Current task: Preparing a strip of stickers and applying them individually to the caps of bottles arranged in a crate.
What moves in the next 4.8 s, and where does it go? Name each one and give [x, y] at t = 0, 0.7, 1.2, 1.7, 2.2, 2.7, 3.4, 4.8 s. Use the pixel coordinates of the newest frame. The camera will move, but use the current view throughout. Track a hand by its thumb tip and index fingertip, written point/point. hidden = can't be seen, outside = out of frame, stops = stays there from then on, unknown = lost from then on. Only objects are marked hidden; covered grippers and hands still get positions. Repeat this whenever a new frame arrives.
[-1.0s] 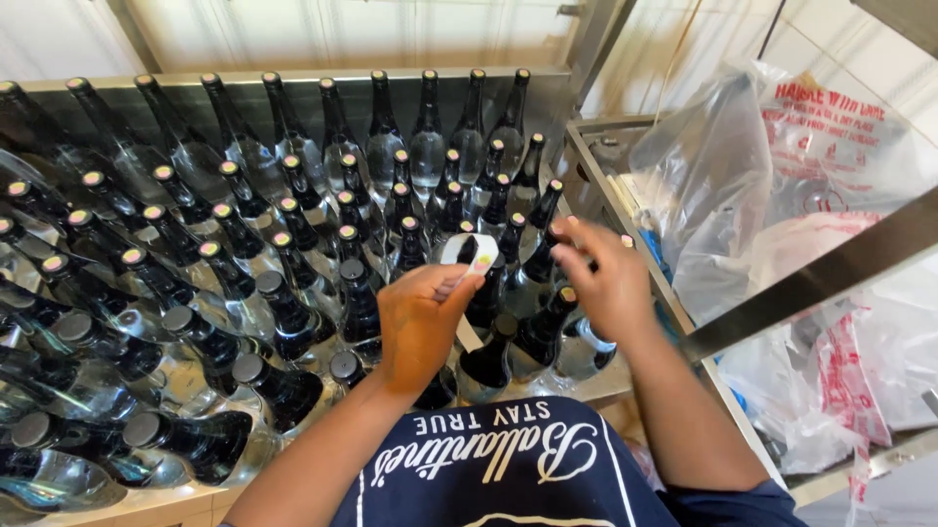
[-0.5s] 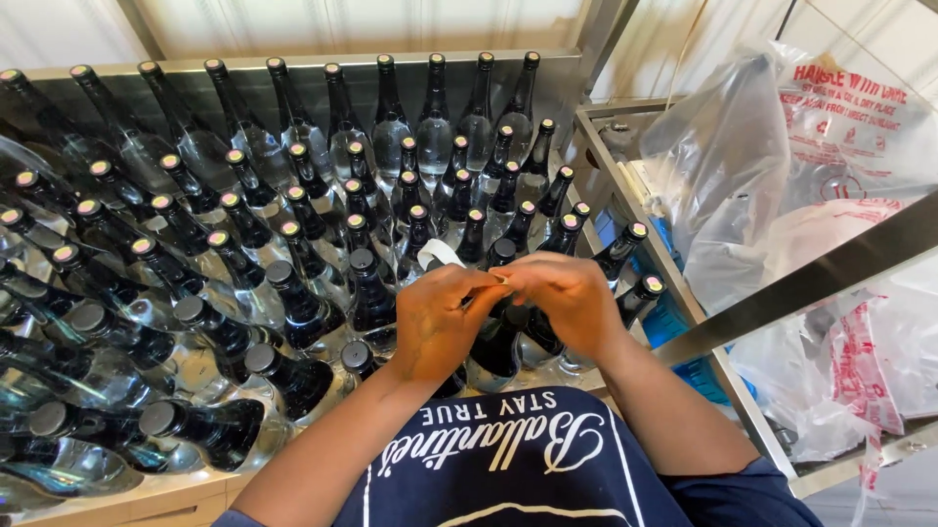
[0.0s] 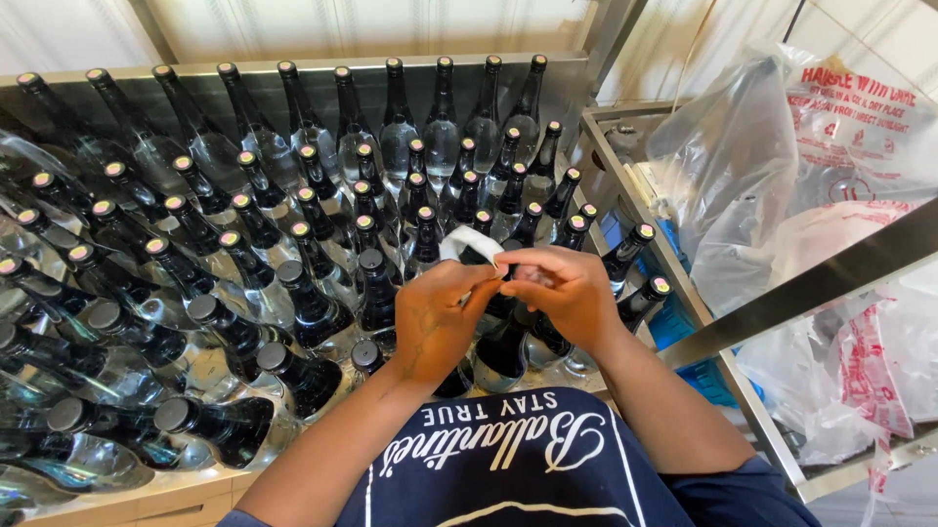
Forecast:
white sticker strip: [472, 243] [466, 239] [468, 242] [434, 253] [466, 254] [383, 234] [414, 293] [385, 284]
round pink and yellow sticker: [500, 265] hidden hidden [515, 246] stops
round pink and yellow sticker: hidden hidden hidden hidden hidden [395, 257] [441, 312] [449, 265]
left hand: [507, 276]/[500, 275] [477, 266]/[465, 256] [478, 265]/[465, 261] [490, 276]/[483, 268] [462, 275]/[471, 268] [400, 271]/[390, 256] [453, 313]/[453, 312] [396, 278]/[389, 277]
right hand: [506, 289]/[506, 262] [519, 269]/[509, 239] [536, 272]/[513, 243] [475, 284]/[479, 266] [534, 290]/[529, 281] [517, 331]/[516, 307] [433, 326]/[438, 298] [466, 287]/[452, 255]

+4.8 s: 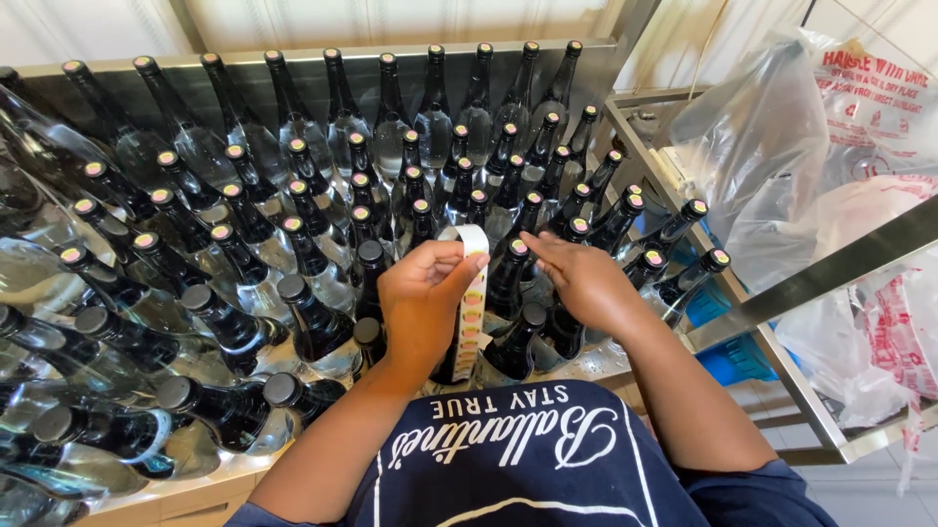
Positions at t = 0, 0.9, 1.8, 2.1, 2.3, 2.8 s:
white sticker strip: [473, 263] [499, 260] [300, 284] [417, 311] [502, 335] [456, 338]
round pink and yellow sticker: hidden hidden hidden [462, 329] [524, 348] [488, 294]
left hand: [485, 257]/[476, 257] [494, 271]/[502, 261] [300, 297]/[277, 289] [449, 351]/[435, 325] [516, 365]/[511, 338] [454, 362]/[460, 349]
right hand: [536, 268]/[521, 238] [553, 285]/[543, 278] [548, 350]/[525, 302] [548, 359]/[538, 318] [520, 385]/[524, 336] [499, 293]/[483, 295]

